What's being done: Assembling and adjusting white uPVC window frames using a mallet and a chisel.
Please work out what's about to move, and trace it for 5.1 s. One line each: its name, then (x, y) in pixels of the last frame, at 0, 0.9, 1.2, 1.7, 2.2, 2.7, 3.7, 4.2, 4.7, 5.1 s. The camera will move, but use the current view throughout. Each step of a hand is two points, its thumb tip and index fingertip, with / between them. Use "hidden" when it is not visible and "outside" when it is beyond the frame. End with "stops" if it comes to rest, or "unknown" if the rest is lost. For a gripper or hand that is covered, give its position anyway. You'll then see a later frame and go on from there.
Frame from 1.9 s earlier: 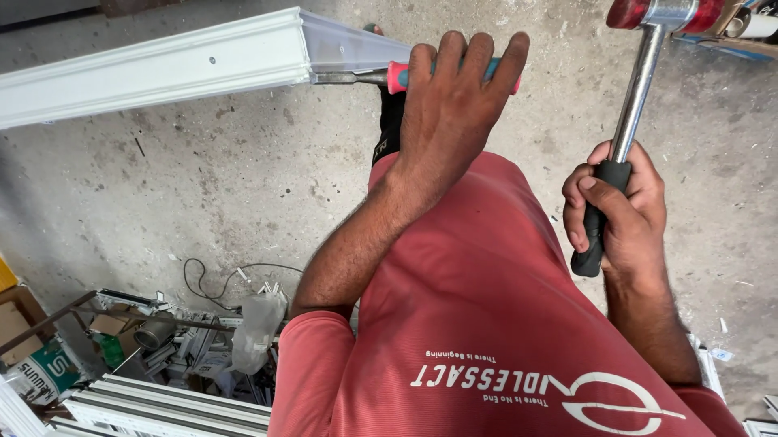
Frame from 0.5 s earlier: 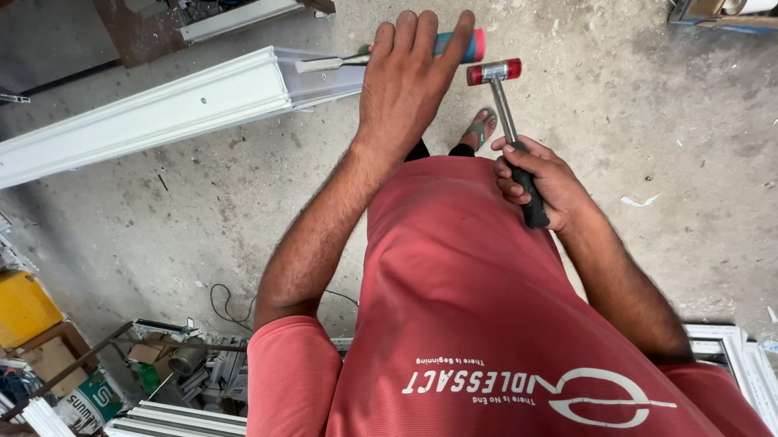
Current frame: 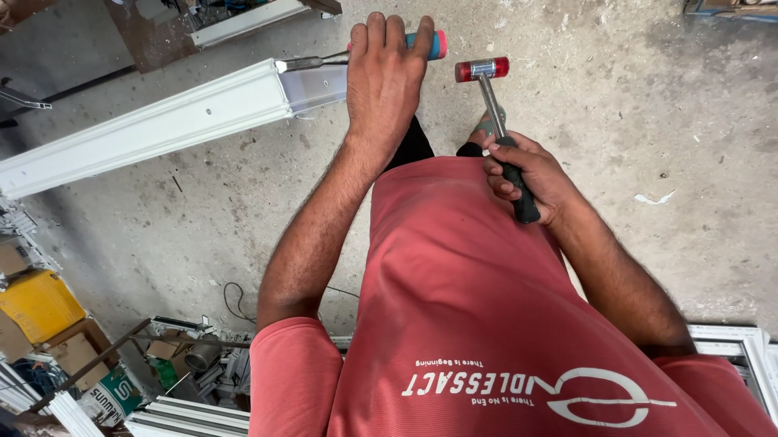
red-faced mallet with black grip: (497, 125) (513, 95) (507, 104) (479, 117) (510, 104) (515, 105) (501, 108) (493, 111) (524, 107) (529, 105)
chisel with teal and pink handle: (362, 55) (358, 59) (357, 54) (344, 61) (385, 53) (380, 55) (372, 58) (366, 56) (382, 68) (379, 65)
left hand: (400, 55)/(420, 15) (388, 56)/(399, 15) (389, 58)/(396, 19) (386, 57)/(391, 20) (424, 53)/(439, 15) (413, 54)/(427, 15) (410, 47)/(420, 9) (406, 52)/(415, 12) (415, 61)/(427, 21) (418, 58)/(434, 19)
right hand: (495, 146)/(483, 143) (486, 137)/(490, 133) (490, 144)/(491, 140) (491, 148)/(492, 139) (495, 132)/(500, 131) (494, 131)/(499, 131) (484, 146)/(490, 141) (489, 148)/(491, 138) (501, 143)/(504, 134) (510, 137)/(514, 131)

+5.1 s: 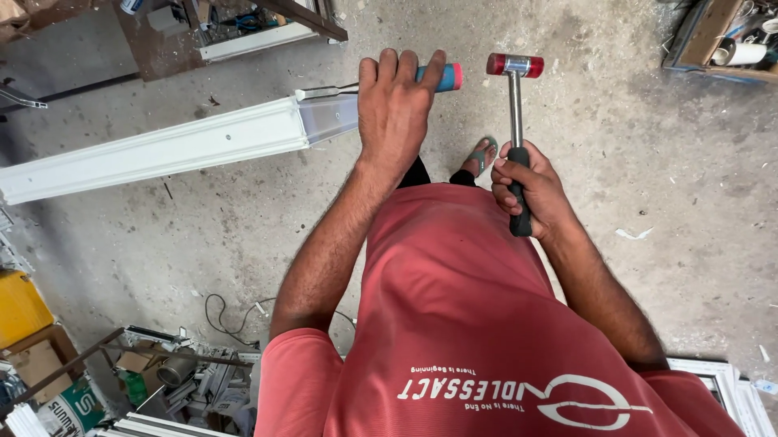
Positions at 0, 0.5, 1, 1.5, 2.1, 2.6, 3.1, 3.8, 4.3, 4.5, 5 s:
red-faced mallet with black grip: (517, 131) (470, 151) (532, 121) (500, 152) (564, 146) (547, 154) (502, 154) (328, 159) (262, 190) (252, 180) (265, 177)
chisel with teal and pink handle: (379, 85) (329, 83) (382, 86) (345, 86) (238, 147) (408, 184) (299, 145) (294, 193) (256, 196) (245, 186) (264, 185)
white uPVC window frame: (173, 146) (173, 146) (173, 146) (173, 146) (173, 146) (173, 146) (209, 154) (152, 189) (211, 145) (238, 132) (202, 153)
left hand: (416, 82)/(433, 47) (390, 73)/(400, 37) (431, 87)/(458, 49) (403, 72)/(422, 39) (261, 144)/(218, 132) (407, 180)/(404, 159) (299, 134)/(266, 117) (266, 232)/(272, 182) (106, 167)/(71, 179) (118, 176)/(111, 176) (95, 192)/(90, 181)
right hand: (499, 160)/(503, 155) (475, 190)/(475, 177) (511, 160)/(516, 151) (488, 202)/(492, 194) (540, 166)/(545, 165) (527, 180)/(532, 176) (475, 200)/(492, 205) (322, 206)/(329, 169) (257, 217)/(268, 201) (248, 211)/(259, 194) (262, 208)/(273, 187)

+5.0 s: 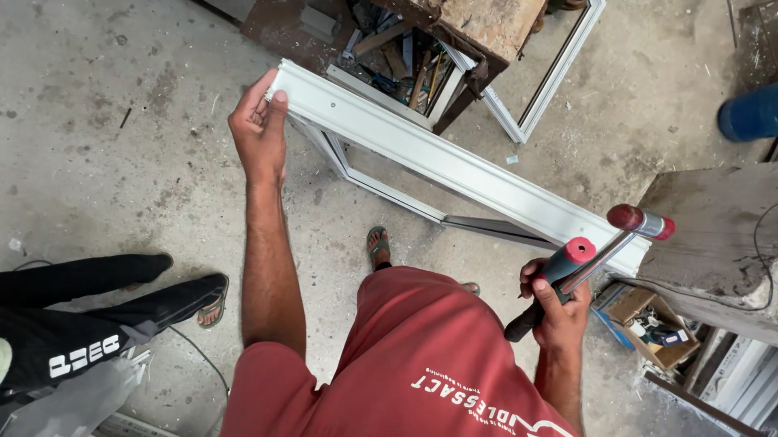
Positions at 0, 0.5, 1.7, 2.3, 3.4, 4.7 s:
red-faced mallet with black grip: (586, 271) (542, 263) (619, 317) (679, 336) (532, 286) (591, 229)
chisel with teal and pink handle: (557, 267) (513, 283) (573, 298) (627, 315) (529, 276) (572, 226)
white uPVC window frame: (447, 174) (559, 218) (568, 268) (563, 269) (369, 58) (392, 98)
left hand: (284, 94)/(276, 75) (445, 178)/(436, 138) (423, 177)/(418, 164) (372, 153)/(389, 155) (404, 76)/(392, 58) (488, 150)/(489, 118)
right hand: (539, 282)/(544, 268) (489, 277)/(503, 270) (555, 270)/(560, 270) (617, 292)/(625, 293) (536, 269)/(529, 264) (559, 221)/(561, 214)

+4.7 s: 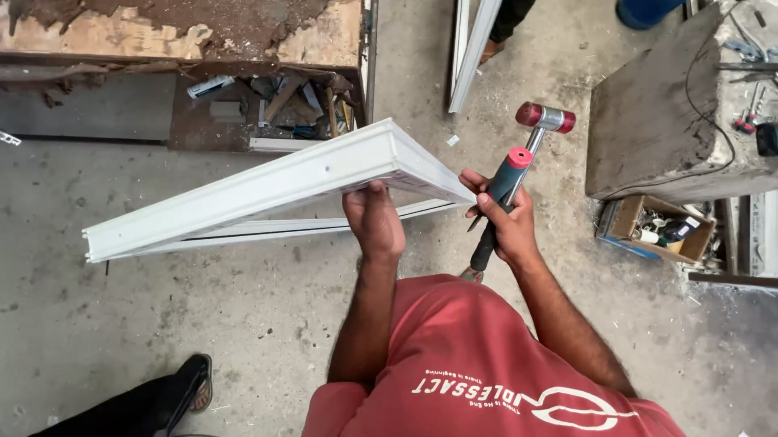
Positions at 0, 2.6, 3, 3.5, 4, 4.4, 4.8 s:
red-faced mallet with black grip: (515, 182) hidden hidden hidden (561, 220) (551, 216) (557, 214)
chisel with teal and pink handle: (498, 191) hidden hidden hidden (422, 209) (445, 286) (432, 280)
white uPVC window frame: (286, 194) (677, 363) (677, 363) (677, 363) (592, 258) (507, 236) (506, 231)

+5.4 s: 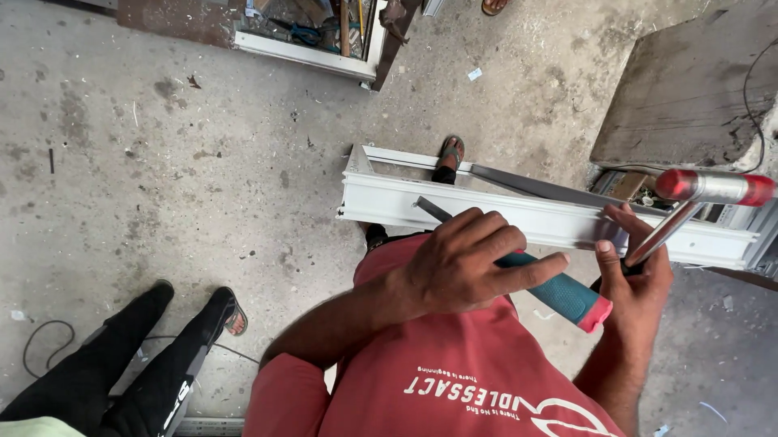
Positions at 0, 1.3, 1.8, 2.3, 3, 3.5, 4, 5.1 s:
red-faced mallet with black grip: (663, 233) (655, 240) (609, 214) (598, 210) (631, 245) (632, 234) (598, 208) (633, 302)
chisel with teal and pink handle: (517, 265) (468, 195) (482, 210) (464, 186) (458, 190) (462, 185) (472, 197) (464, 192)
white uPVC window frame: (535, 212) (460, 239) stops
left hand: (528, 262)/(568, 261) (487, 181)/(510, 169) (504, 196)/(513, 180) (498, 183)/(524, 169) (496, 189)/(517, 169) (476, 165)/(485, 148) (525, 204)/(539, 184) (496, 180)/(510, 159)
right hand: (599, 241)/(621, 218) (596, 262)/(625, 233) (553, 250)/(572, 238) (554, 252)/(564, 228) (556, 259)/(582, 264) (586, 272)/(607, 274) (552, 229)/(571, 236) (650, 279)/(664, 270)

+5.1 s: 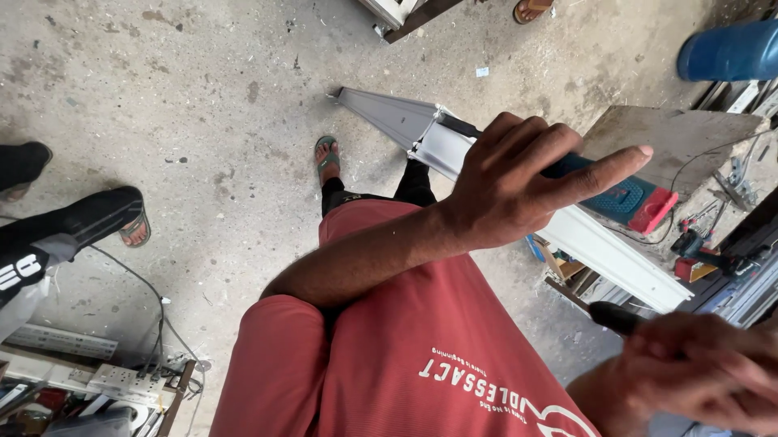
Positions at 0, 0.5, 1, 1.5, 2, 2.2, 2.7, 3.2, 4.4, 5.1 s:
red-faced mallet with black grip: (638, 324) (669, 232) (665, 245) (679, 262) (672, 228) (743, 314) (682, 233) (711, 253) (752, 317) (698, 247)
chisel with teal and pink handle: (554, 168) (562, 185) (573, 152) (569, 149) (579, 130) (573, 142) (546, 171) (570, 165) (561, 147) (559, 174)
left hand: (588, 167)/(655, 148) (603, 180)/(651, 163) (610, 152)/(685, 131) (597, 140)/(672, 123) (599, 127)/(658, 89) (597, 132)/(649, 109) (589, 154)/(613, 138) (614, 175)/(650, 153) (594, 143)/(622, 137) (605, 164)/(610, 153)
right hand: (665, 308)/(678, 303) (583, 264)/(595, 262) (594, 264)/(607, 261) (610, 267)/(633, 272) (612, 269)/(630, 268) (679, 274)/(689, 280) (605, 249)/(625, 251) (638, 254)/(652, 265) (724, 278)/(742, 296) (613, 263)/(632, 271)

